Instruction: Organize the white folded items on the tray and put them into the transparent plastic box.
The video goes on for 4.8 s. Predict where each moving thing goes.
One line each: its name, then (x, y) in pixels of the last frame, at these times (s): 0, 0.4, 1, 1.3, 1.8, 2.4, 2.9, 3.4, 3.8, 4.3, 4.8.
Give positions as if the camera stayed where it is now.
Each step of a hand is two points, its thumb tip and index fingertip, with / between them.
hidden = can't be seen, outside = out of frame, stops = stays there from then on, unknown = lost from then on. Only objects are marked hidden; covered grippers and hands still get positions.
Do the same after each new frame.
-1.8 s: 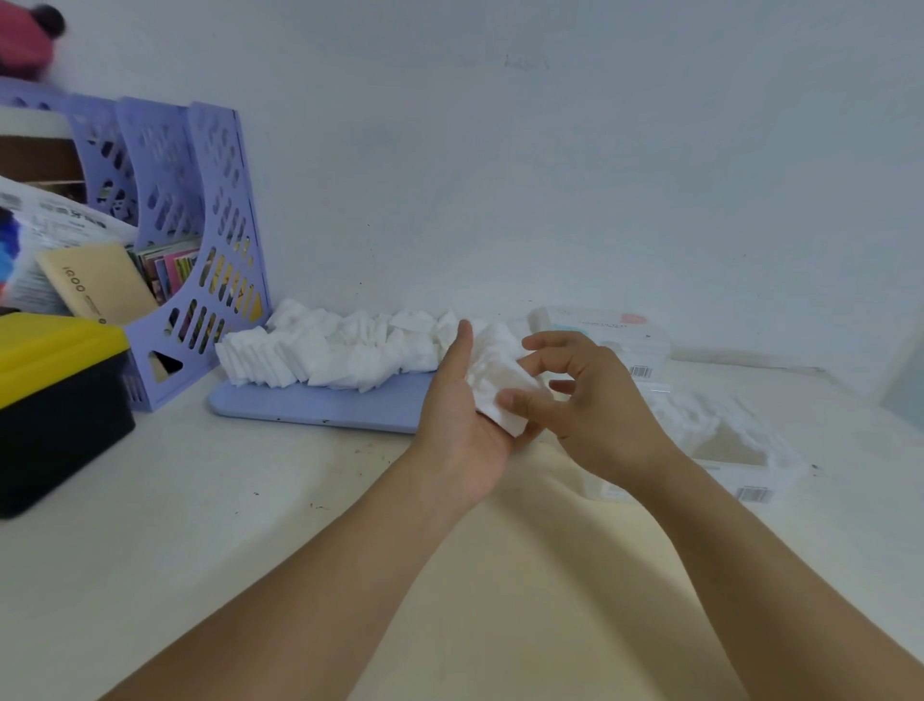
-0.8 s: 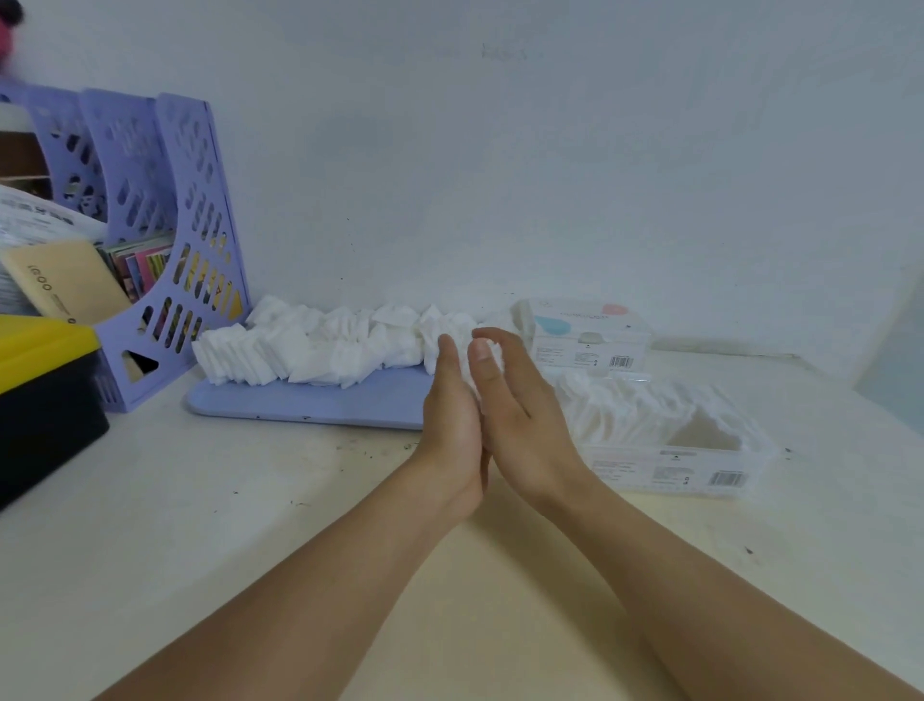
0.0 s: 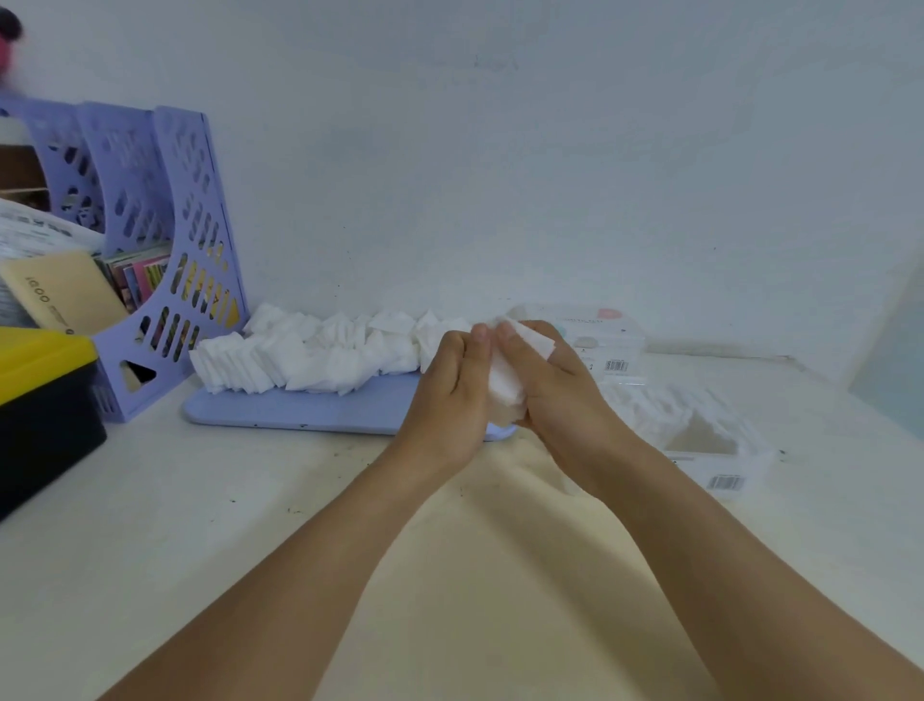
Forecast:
stack of white folded pads: (513, 369) (511, 363) (525, 369) (570, 370) (676, 378) (654, 429) hidden hidden hidden hidden hidden
left hand: (481, 323)/(496, 357) (486, 329)/(496, 325) (492, 338)/(505, 324) (540, 353)/(524, 317) (591, 460)/(584, 418) (588, 460)/(574, 464) (588, 452)/(571, 455) (587, 454)/(571, 457) (581, 455)/(565, 456) (592, 464)/(573, 460) (259, 319)/(248, 301)
right hand: (496, 328)/(489, 342) (507, 348)/(489, 346) (520, 354)/(520, 351) (546, 359)/(544, 360) (656, 346)/(669, 364) (619, 407)/(663, 415) (600, 433)/(657, 410) (659, 428)/(652, 410) (584, 405)/(616, 434) (592, 404)/(614, 431) (344, 370)/(382, 349)

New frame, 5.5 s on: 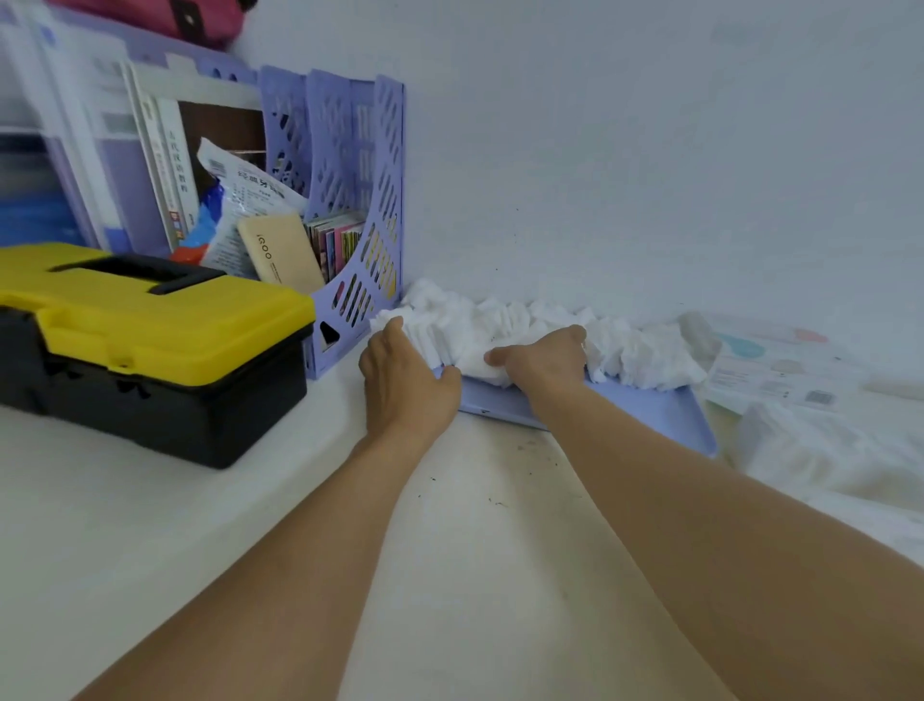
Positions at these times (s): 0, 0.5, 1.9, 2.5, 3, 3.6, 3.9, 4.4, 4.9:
stack of white folded pads: (494, 356) (663, 331) (769, 445) (769, 453) (778, 430) (774, 451) (777, 442) (785, 444) (764, 443)
left hand: (448, 368)/(398, 319) (636, 300)/(627, 340) (727, 355)/(780, 410) (771, 363)/(787, 417) (761, 362)/(807, 416) (801, 377)/(809, 407) (812, 405)/(797, 413) (841, 438)/(825, 432) (758, 358)/(786, 399)
right hand: (488, 349)/(555, 339) (636, 350)/(683, 310) (743, 500)/(776, 423) (735, 505)/(725, 403) (734, 484)/(738, 384) (718, 520)/(724, 352) (718, 496)/(736, 344) (717, 491)/(737, 346) (708, 508)/(720, 353)

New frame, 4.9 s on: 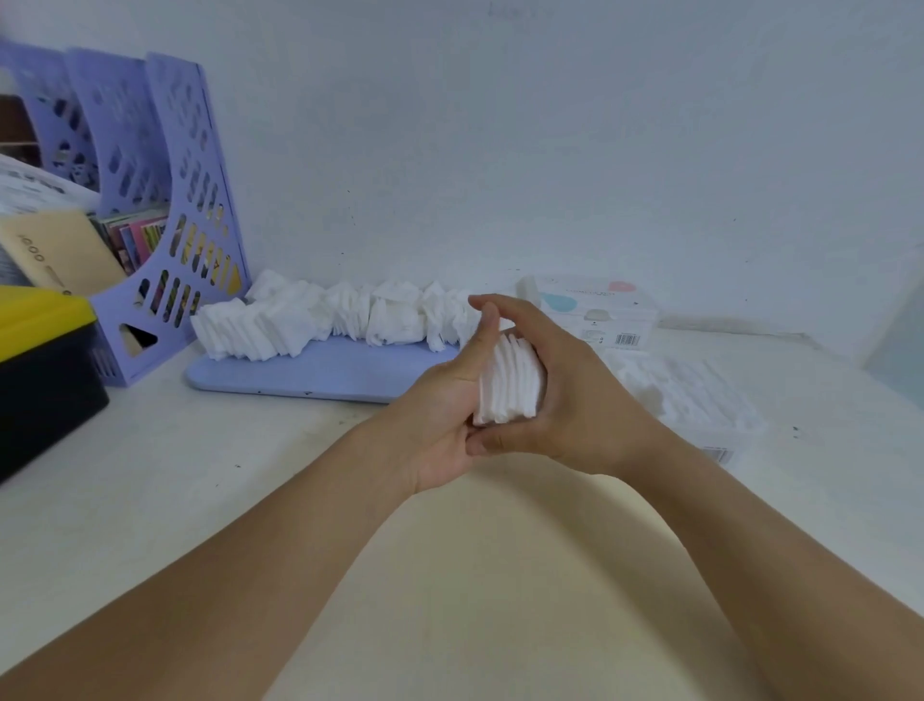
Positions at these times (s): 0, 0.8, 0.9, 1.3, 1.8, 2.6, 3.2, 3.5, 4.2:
stack of white folded pads: (508, 380) (509, 367) (501, 378) (520, 386) (505, 334) (664, 376) hidden hidden hidden
left hand: (498, 306)/(544, 341) (552, 349)/(549, 335) (568, 380)/(555, 336) (540, 422)/(570, 351) (502, 321)/(499, 311) (595, 426)/(590, 364) (588, 431)/(602, 418) (589, 432)/(582, 409) (568, 386)/(561, 368)
right hand: (472, 446)/(472, 306) (479, 416)/(483, 303) (476, 437)/(484, 292) (525, 367)/(496, 333) (504, 331)/(496, 306) (658, 355)/(653, 360) (606, 415)/(632, 378) (587, 355)/(618, 365) (591, 264)/(581, 363)

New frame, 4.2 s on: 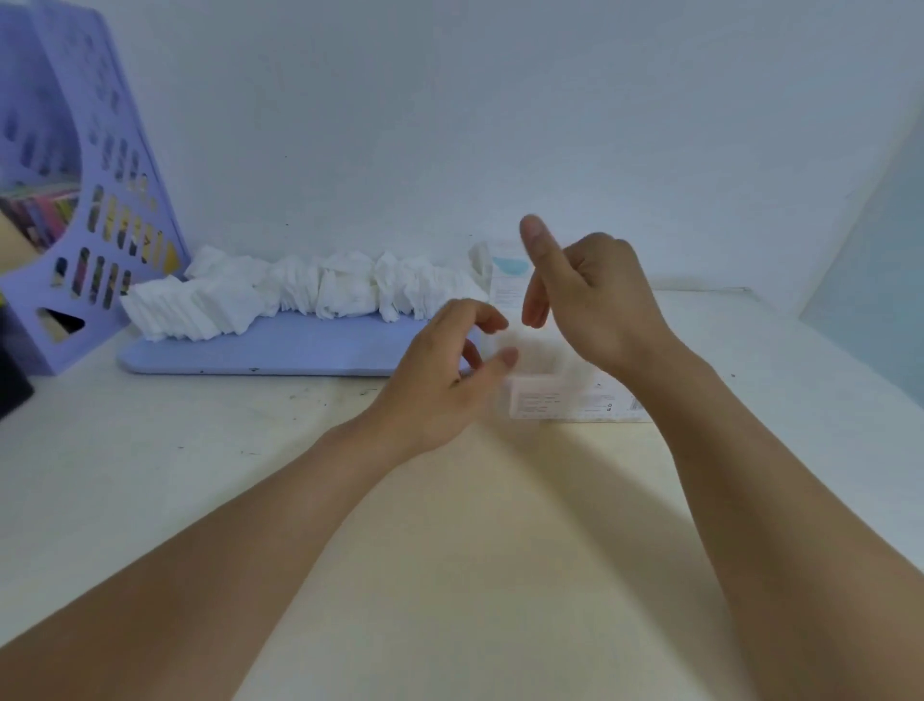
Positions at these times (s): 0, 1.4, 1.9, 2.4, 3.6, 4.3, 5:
stack of white folded pads: (185, 308) (221, 288) (384, 289) (385, 307) (402, 300) (404, 305) (407, 286)
left hand: (514, 345)/(507, 328) (217, 312)/(232, 286) (420, 309)/(406, 283) (383, 308)/(403, 299) (359, 257)/(407, 283) (358, 253)/(404, 283) (357, 265)/(378, 273)
right hand: (527, 219)/(524, 321) (236, 315)/(243, 300) (423, 335)/(414, 287) (398, 299)/(420, 280) (420, 304)/(429, 290) (416, 311)/(432, 289) (426, 293)/(438, 274)

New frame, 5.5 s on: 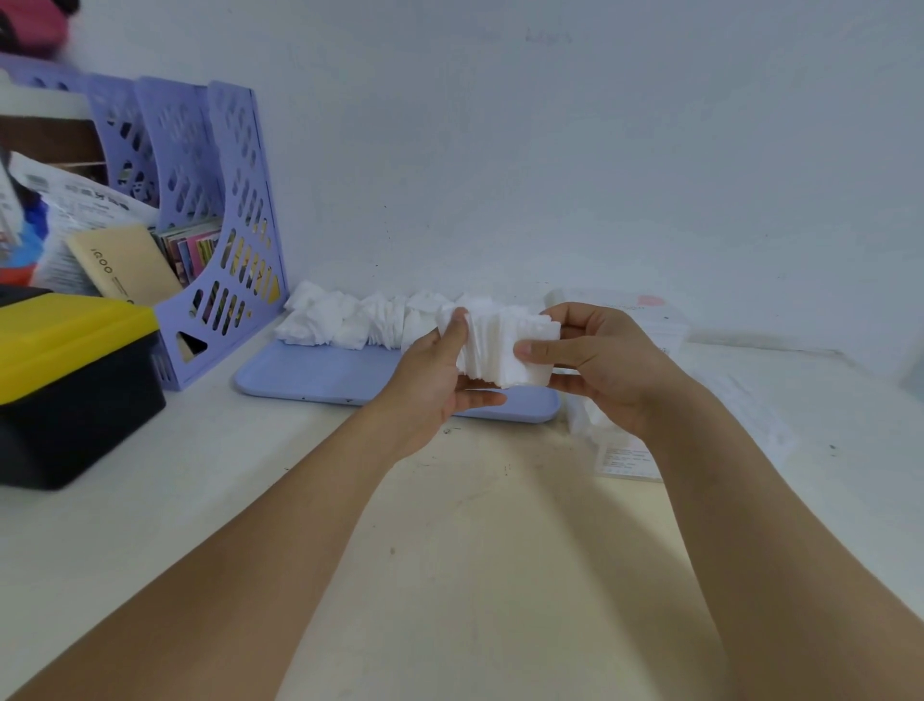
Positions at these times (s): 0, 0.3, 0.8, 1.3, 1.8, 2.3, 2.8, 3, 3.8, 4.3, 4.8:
left hand: (463, 309)/(491, 328) (458, 311)/(493, 333) (449, 320)/(484, 337) (479, 321)/(510, 342) (489, 319)/(508, 343) (480, 319)/(512, 345) (470, 322)/(498, 342) (465, 322)/(496, 344) (488, 323)/(510, 350) (471, 321)/(502, 337) (472, 358)/(507, 346)
right hand: (517, 355)/(524, 333) (515, 352)/(518, 335) (520, 348)/(523, 330) (522, 350)/(524, 332) (526, 343)/(522, 332) (525, 338)/(525, 330) (518, 340)/(525, 326) (535, 326)/(533, 312) (532, 330)/(521, 325) (517, 342)/(519, 318) (520, 331)/(511, 345)

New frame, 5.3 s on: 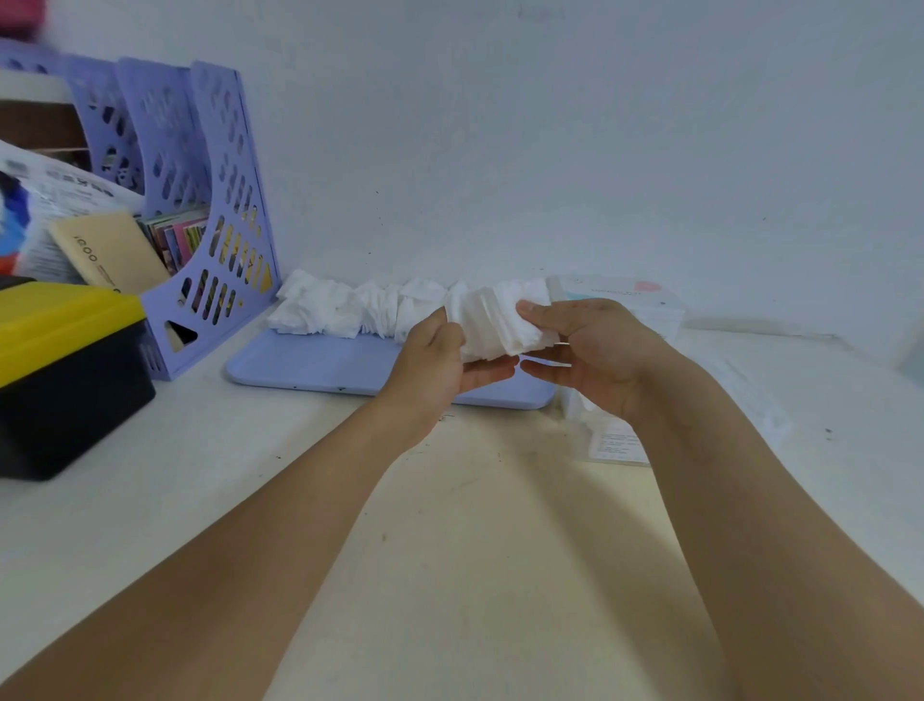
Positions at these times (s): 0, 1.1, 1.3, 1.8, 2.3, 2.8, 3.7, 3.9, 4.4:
stack of white folded pads: (501, 319) (493, 329) (495, 339) (488, 309) (497, 333) (505, 308) (646, 415) hidden hidden
left hand: (457, 340)/(489, 314) (498, 300)/(504, 315) (489, 286)/(529, 301) (472, 278)/(530, 292) (485, 299)/(526, 303) (479, 302)/(499, 305) (627, 437)/(607, 379) (624, 429)/(601, 428) (606, 433)/(620, 413)
right hand: (517, 309)/(511, 324) (502, 260)/(499, 275) (493, 259)/(466, 291) (433, 352)/(469, 264) (455, 330)/(470, 282) (493, 294)/(504, 283) (606, 417)/(650, 411) (608, 420)/(627, 409) (566, 396)/(558, 356)

